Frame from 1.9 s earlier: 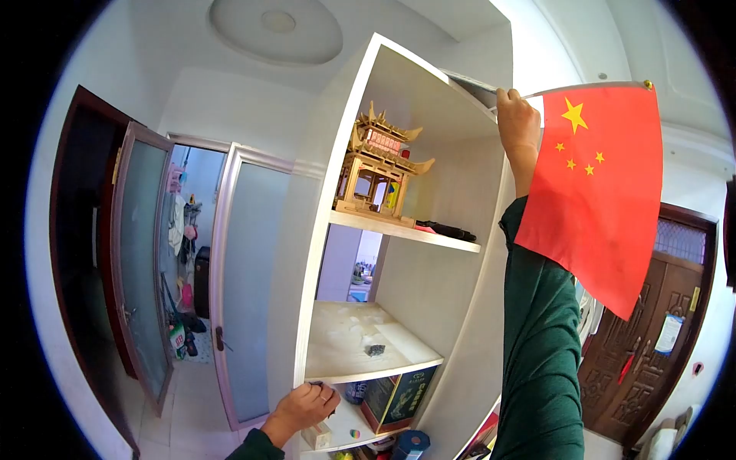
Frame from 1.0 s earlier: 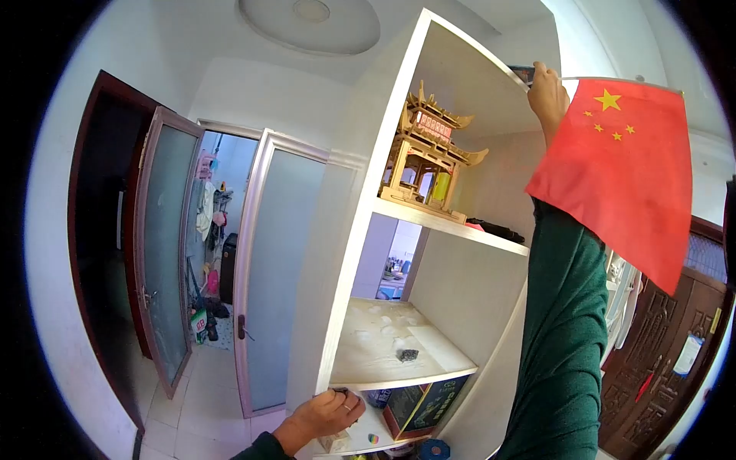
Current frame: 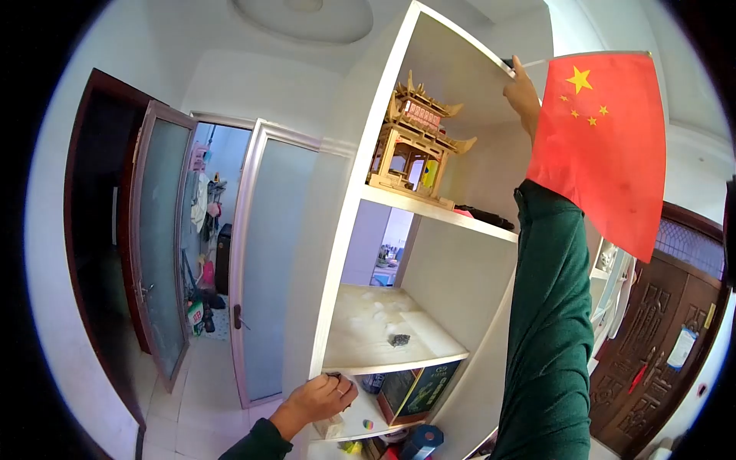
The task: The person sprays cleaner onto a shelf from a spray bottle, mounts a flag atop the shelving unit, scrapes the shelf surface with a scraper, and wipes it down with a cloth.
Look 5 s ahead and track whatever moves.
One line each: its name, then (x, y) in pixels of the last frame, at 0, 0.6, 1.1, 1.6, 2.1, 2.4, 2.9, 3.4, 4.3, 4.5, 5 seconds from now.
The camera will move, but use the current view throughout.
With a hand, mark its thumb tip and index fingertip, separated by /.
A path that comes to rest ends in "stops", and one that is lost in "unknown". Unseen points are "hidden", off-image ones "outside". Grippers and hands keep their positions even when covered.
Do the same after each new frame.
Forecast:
red Chinese flag on a stick: (603, 144) (588, 185) stops
small dark metal scrubber: (398, 339) (398, 339) (344, 328) (338, 343) (334, 359) (328, 361) (393, 355) (426, 325) (328, 351) (324, 338) (316, 311)
purple-grey cloth: (337, 377) (338, 378) (335, 377) (336, 377) (311, 272) (309, 270) (313, 275) (310, 271) (311, 275) (310, 277) (304, 276)
left hand: (344, 393)/(346, 387) (345, 395)/(349, 388) (345, 394)/(349, 387) (346, 394)/(348, 388) (338, 281)/(312, 245) (333, 285)/(328, 246) (332, 287)/(326, 247) (330, 284)/(325, 245) (329, 286)/(325, 247) (331, 286)/(322, 247) (324, 289)/(316, 249)
right hand: (509, 86)/(513, 58) (439, 357)/(433, 345) (342, 332)/(341, 326) (338, 345)/(337, 338) (341, 361)/(336, 357) (333, 362)/(331, 359) (394, 358)/(391, 353) (422, 328)/(420, 327) (333, 356)/(326, 351) (315, 308)/(312, 303) (316, 316)/(311, 312)

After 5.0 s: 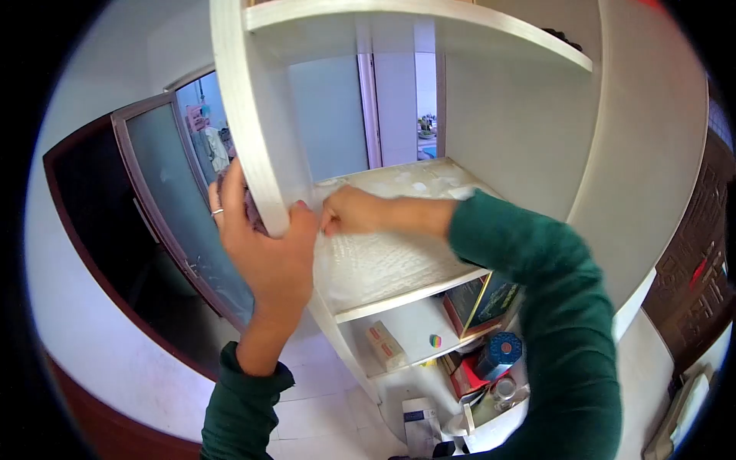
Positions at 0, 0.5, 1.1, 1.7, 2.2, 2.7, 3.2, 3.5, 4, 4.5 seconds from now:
small dark metal scrubber: (330, 224) (313, 181) (412, 172) (411, 187) (463, 178) (416, 188) (459, 168) (444, 157) (479, 182) (441, 163)
purple-grey cloth: (247, 201) (251, 206) (247, 203) (251, 198) (250, 199) (250, 203) (247, 208) (250, 205) (253, 200) (262, 199)
right hand: (331, 231)/(324, 228) (315, 183)/(314, 180) (404, 175)/(409, 163) (403, 188)/(413, 179) (461, 178)/(465, 174) (413, 188)/(418, 185) (457, 163)/(459, 163) (441, 153)/(444, 152) (483, 181)/(481, 177) (437, 158)/(440, 157)

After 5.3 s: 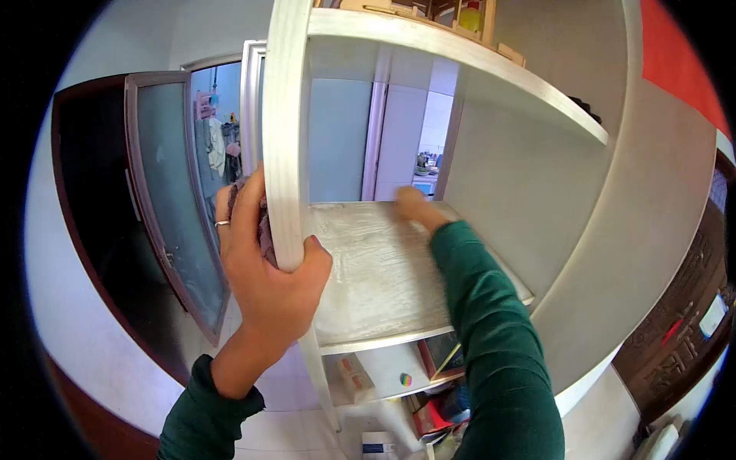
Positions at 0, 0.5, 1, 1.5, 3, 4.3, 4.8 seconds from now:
small dark metal scrubber: (401, 209) (339, 207) (325, 207) (421, 208) (333, 210) (330, 304) (322, 265)
right hand: (396, 205)/(400, 202) (338, 208)/(341, 205) (324, 207)/(327, 202) (424, 205)/(421, 203) (332, 207)/(332, 205) (337, 313)/(328, 308) (319, 274)/(324, 269)

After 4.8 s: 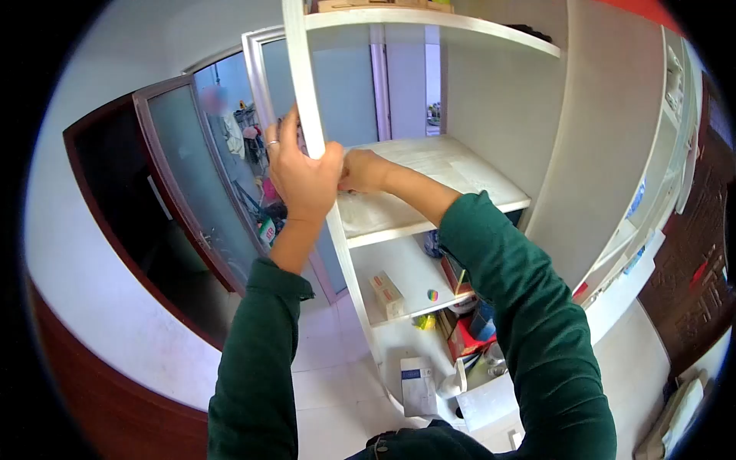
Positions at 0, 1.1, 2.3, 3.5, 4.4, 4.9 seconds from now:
small dark metal scrubber: (344, 184) (358, 224) (480, 204) (352, 233) (355, 223) (407, 180)
right hand: (342, 191)/(346, 188) (365, 231)/(359, 222) (486, 211)/(483, 202) (361, 246)/(351, 230) (354, 220)/(353, 213) (405, 183)/(403, 180)

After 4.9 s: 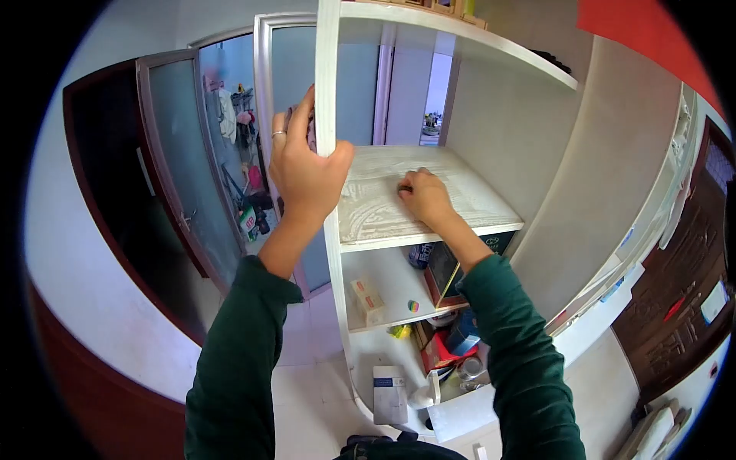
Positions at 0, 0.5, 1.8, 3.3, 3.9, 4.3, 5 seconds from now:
small dark metal scrubber: (405, 189) (472, 190) (452, 175) (375, 147) (382, 163) (355, 173) (435, 158)
left hand: (334, 141)/(318, 89) (330, 138)/(313, 90) (329, 142)/(314, 90) (327, 153)/(310, 101) (328, 147)/(308, 95) (325, 147)/(305, 97) (326, 151)/(306, 101)
right hand: (402, 191)/(401, 187) (465, 194)/(463, 191) (449, 179)/(446, 176) (373, 147)/(377, 144) (384, 165)/(384, 163) (357, 177)/(353, 176) (437, 162)/(436, 160)

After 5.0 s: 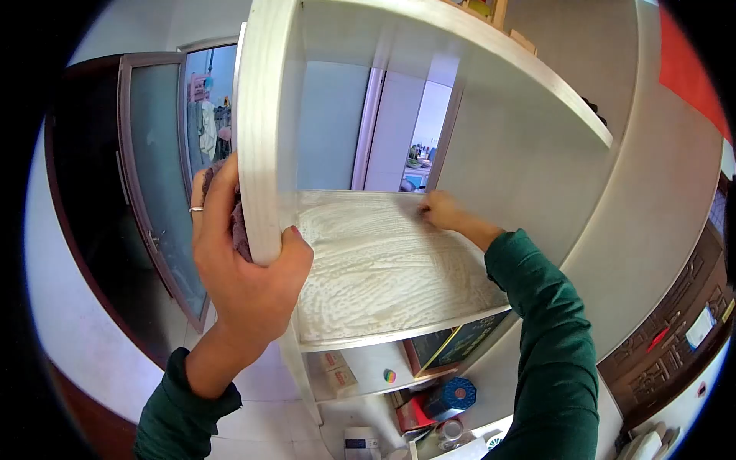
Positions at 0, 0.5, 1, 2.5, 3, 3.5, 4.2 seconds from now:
small dark metal scrubber: (424, 210) (331, 193) (314, 219) (310, 193) (351, 208) (335, 201) (432, 252)
right hand: (426, 216)/(426, 213) (326, 191)/(329, 188) (317, 228)/(310, 222) (311, 196)/(311, 192) (350, 210)/(353, 206) (332, 199)/(333, 196) (422, 258)/(419, 256)

